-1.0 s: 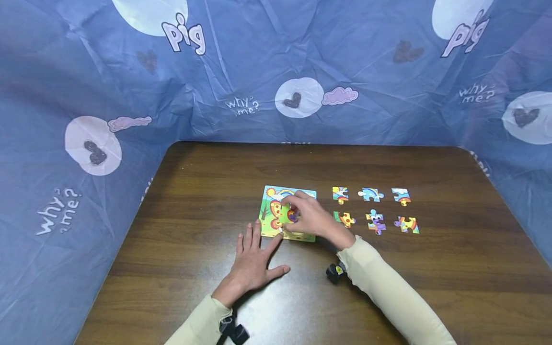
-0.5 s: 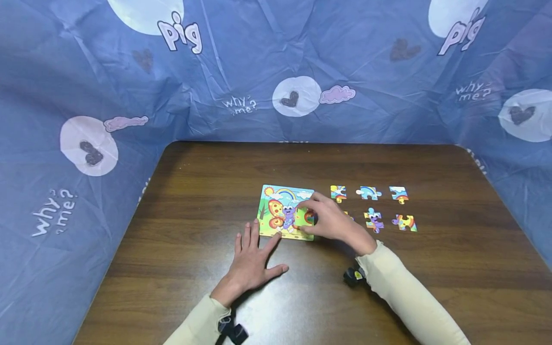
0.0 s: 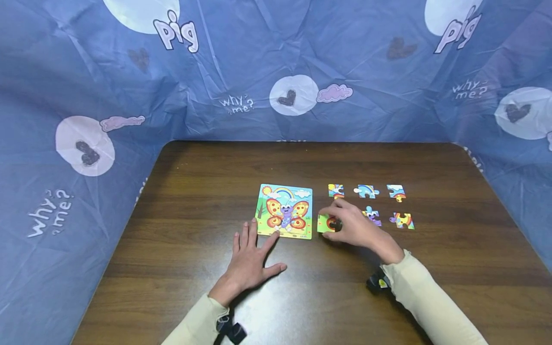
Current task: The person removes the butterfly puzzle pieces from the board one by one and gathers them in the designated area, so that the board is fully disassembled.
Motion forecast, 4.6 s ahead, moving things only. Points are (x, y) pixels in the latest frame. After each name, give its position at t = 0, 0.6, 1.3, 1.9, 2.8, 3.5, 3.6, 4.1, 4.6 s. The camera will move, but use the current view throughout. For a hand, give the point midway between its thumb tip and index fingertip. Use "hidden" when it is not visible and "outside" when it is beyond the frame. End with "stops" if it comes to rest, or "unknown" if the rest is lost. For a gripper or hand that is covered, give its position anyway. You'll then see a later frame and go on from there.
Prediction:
green corner puzzle piece with red wing tip: (327, 224) (342, 240) (341, 243) (340, 244) hidden (338, 244) stops
right hand: (316, 222) (330, 238) (329, 242) (329, 239) (274, 220) (275, 226) stops

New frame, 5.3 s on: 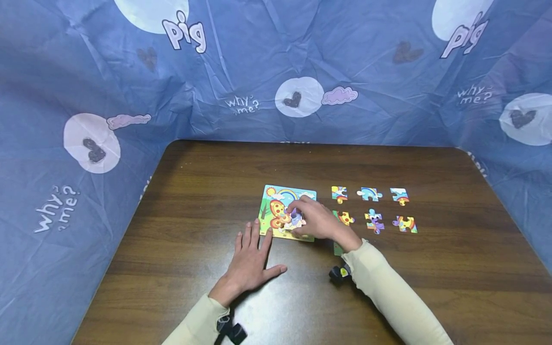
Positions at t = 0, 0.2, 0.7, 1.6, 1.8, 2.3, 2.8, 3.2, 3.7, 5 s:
puzzle piece with purple butterfly body and orange tabs: (294, 219) (303, 219) (327, 218) (369, 230) (375, 235) (382, 247) stops
right hand: (287, 221) (294, 219) (317, 217) (356, 229) (363, 234) (371, 246) (370, 248) (370, 249) (367, 224) (291, 224)

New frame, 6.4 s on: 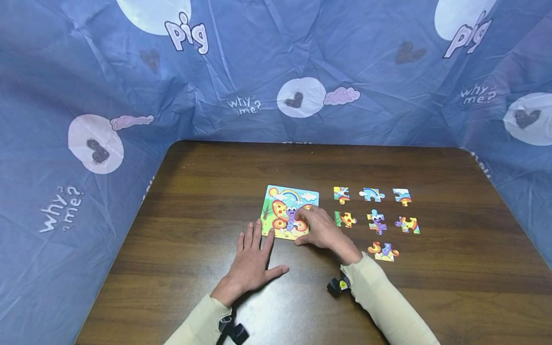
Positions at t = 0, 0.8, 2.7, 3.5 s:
corner puzzle piece with orange butterfly wing: (304, 228) (306, 223) (417, 249) (416, 253)
right hand: (292, 230) (297, 223) (399, 248) (400, 253)

